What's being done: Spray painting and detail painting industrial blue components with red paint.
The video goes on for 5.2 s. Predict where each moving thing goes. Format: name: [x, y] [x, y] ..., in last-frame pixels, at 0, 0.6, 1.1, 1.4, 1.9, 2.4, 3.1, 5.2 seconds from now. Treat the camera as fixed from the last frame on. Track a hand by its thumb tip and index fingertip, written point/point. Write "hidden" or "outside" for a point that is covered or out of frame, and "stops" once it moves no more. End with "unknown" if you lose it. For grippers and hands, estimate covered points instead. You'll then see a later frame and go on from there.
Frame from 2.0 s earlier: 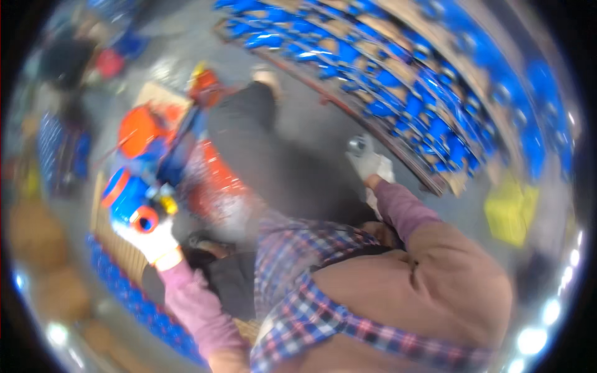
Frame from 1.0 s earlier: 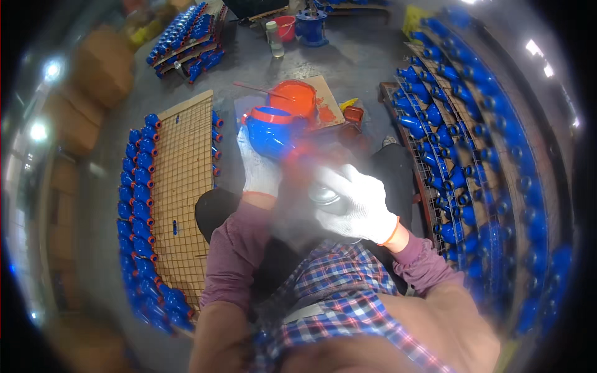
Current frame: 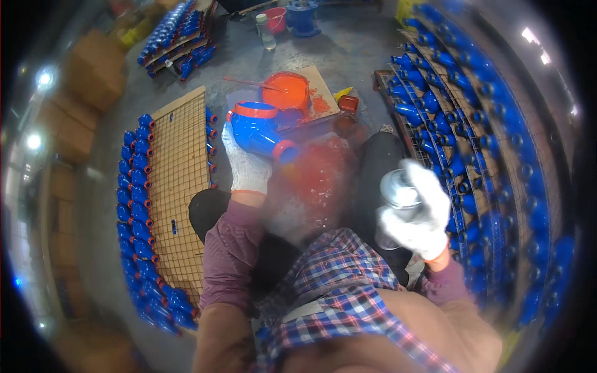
spray paint can: [397, 200] [419, 220] [364, 199] [324, 191] [400, 192] [433, 205] [317, 183] hidden
yellow-handled paintbrush: hidden [292, 164] [291, 165] [290, 165] [290, 166] hidden hidden [351, 139]
left hand: [222, 122]/[249, 114] [225, 122]/[251, 114] [229, 122]/[252, 114] [228, 120]/[251, 114] [225, 124]/[250, 117] [226, 122]/[249, 115] [226, 121]/[245, 113] [219, 135]/[247, 120]
right hand: [386, 211]/[405, 166] [410, 224]/[433, 200] [354, 214]/[363, 168] [314, 200]/[311, 155] [389, 196]/[411, 155] [421, 210]/[442, 182] [311, 200]/[308, 157] [352, 148]/[359, 136]

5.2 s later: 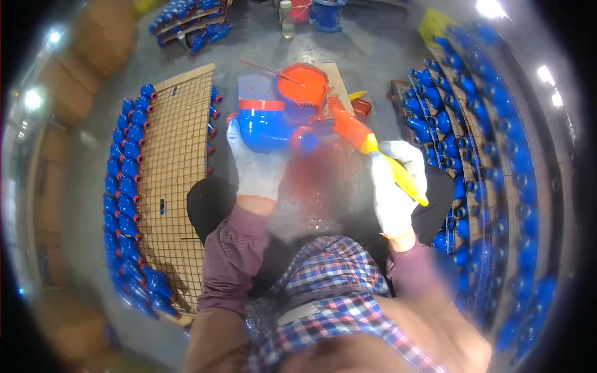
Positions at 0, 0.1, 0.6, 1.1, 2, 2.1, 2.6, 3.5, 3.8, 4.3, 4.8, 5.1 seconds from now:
blue valve body with red rims: [264, 128] [263, 127] [265, 130] [268, 129] [267, 130] [263, 127] [183, 132] [137, 230] [133, 240] [173, 252] [160, 250] [158, 251]
yellow-handled paintbrush: [375, 152] [361, 153] [338, 189] [358, 169] [378, 173] [387, 169] [399, 164] [355, 131] [343, 129] [339, 125] [332, 127] [333, 124]
left hand: [229, 120]/[261, 108] [227, 120]/[257, 109] [227, 122]/[257, 113] [229, 122]/[262, 111] [236, 123]/[275, 114] [236, 123]/[273, 113] [171, 126]/[209, 99] [161, 225]/[119, 224] [159, 230]/[114, 231] [168, 248]/[162, 241] [173, 247]/[152, 252] [167, 247]/[151, 255]
right hand: [373, 161]/[384, 151] [353, 166]/[363, 152] [342, 207]/[331, 197] [355, 189]/[357, 172] [372, 190]/[375, 175] [381, 183]/[389, 172] [397, 178]/[401, 167] [363, 141]/[358, 130] [351, 138]/[346, 129] [346, 130]/[345, 119] [333, 134]/[331, 120] [334, 130]/[333, 116]

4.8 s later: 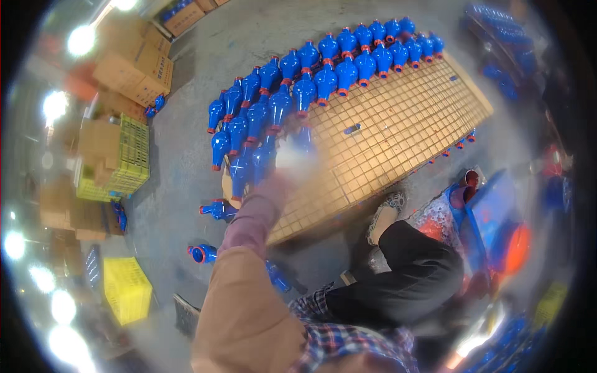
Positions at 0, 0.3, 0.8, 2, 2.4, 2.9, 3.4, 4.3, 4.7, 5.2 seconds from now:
blue valve body with red rims: [301, 145] [295, 137] [292, 136] [289, 147] stops
yellow-handled paintbrush: [493, 306] [495, 303] [495, 302] hidden [501, 364] hidden hidden hidden hidden hidden
blue valve body: hidden hidden hidden hidden hidden hidden hidden hidden outside [473, 359]
left hand: [315, 161]/[294, 136] [307, 149]/[286, 132] [302, 147]/[285, 129] [413, 188]/[404, 157] [455, 283]/[476, 264] [464, 285]/[487, 267] [465, 295]/[487, 281] [492, 328]/[501, 325] [420, 359]/[466, 348] [447, 339]/[493, 323]
right hand: [489, 309]/[498, 302] [491, 307]/[500, 299] [493, 307]/[502, 300] [505, 313]/[514, 302] [487, 370]/[486, 366] unknown

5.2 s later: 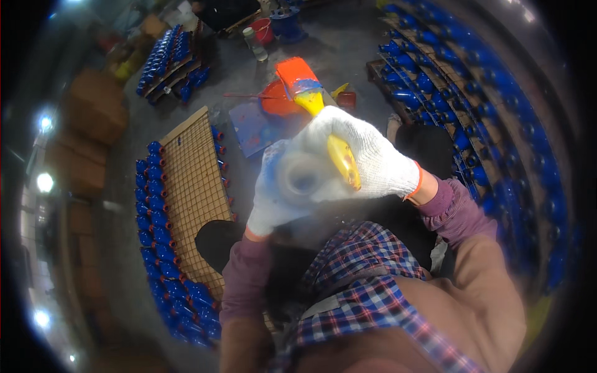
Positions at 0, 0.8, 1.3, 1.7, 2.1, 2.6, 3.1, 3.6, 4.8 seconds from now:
yellow-handled paintbrush: [319, 114] [333, 119] [343, 122] [348, 126] [357, 129] [361, 133] [363, 137] [339, 122] [320, 95]
blue valve body: [298, 177] [240, 171] [243, 168] [246, 167] [244, 167] [237, 163] [238, 160] [245, 180] [251, 193]
left hand: [319, 196]/[291, 146] [252, 169]/[218, 161] [267, 168]/[220, 159] [270, 169]/[223, 158] [224, 169]/[229, 153] [207, 170]/[237, 147] [206, 167]/[233, 144] [210, 185]/[231, 162] [225, 201]/[239, 185]
right hand: [319, 194]/[311, 150] [323, 180]/[317, 149] [329, 179]/[323, 149] [332, 176]/[338, 155] [358, 139]/[350, 138] [385, 119]/[356, 122] [383, 119]/[360, 126] [342, 114]/[336, 112] [317, 95]/[321, 93]

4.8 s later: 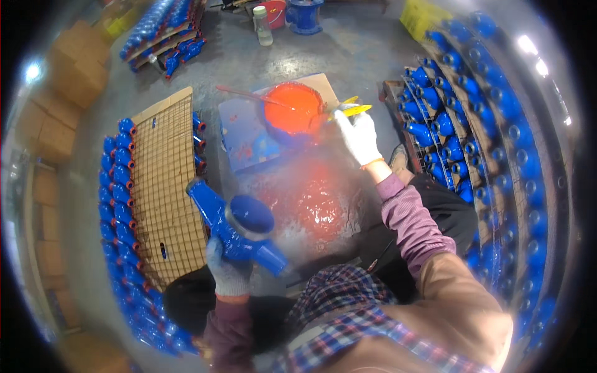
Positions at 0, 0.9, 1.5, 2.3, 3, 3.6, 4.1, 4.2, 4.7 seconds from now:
yellow-handled paintbrush: [338, 114] [355, 165] [388, 240] [404, 158] [359, 163] [377, 180] [391, 167] [403, 163] [375, 121]
blue valve body: [241, 228] [333, 250] [300, 239] [297, 217] [324, 224] [311, 238] [301, 214] [298, 212] [322, 235]
left hand: [210, 238]/[226, 213] [325, 275]/[347, 274] [324, 250]/[290, 221] [294, 212]/[291, 193] [310, 246]/[299, 205] [276, 230]/[302, 216] [260, 226]/[281, 200] [249, 217]/[286, 197] [326, 231]/[322, 205]
right hand: [336, 114]/[339, 111] [351, 170]/[350, 158] [369, 248]/[370, 235] [394, 166]/[395, 147] [355, 177]/[356, 166] [376, 188]/[374, 171] [393, 176]/[392, 157] [405, 171]/[404, 151] [372, 120]/[370, 114]

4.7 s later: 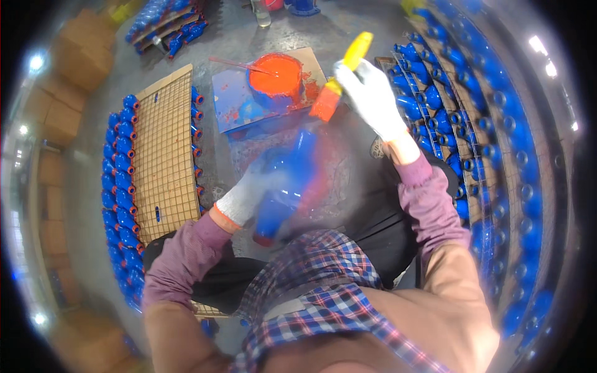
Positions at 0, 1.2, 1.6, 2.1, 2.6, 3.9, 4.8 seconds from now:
yellow-handled paintbrush: [340, 76] [337, 134] [349, 138] [388, 142] [361, 178] [375, 161] [329, 161]
blue valve body: [289, 182] [267, 189] [271, 186] [281, 177] [284, 176] [263, 168] [258, 170]
left hand: [289, 174]/[292, 156] [254, 178]/[291, 171] [235, 183]/[278, 157] [291, 212]/[273, 148] [289, 203]/[277, 154] [235, 167]/[249, 145] [214, 158]/[254, 144]
right hand: [335, 74]/[338, 72] [341, 141]/[338, 124] [352, 147]/[350, 129] [389, 149]/[392, 128] [352, 187]/[358, 166] [370, 170]/[376, 153] [326, 174]/[330, 156]

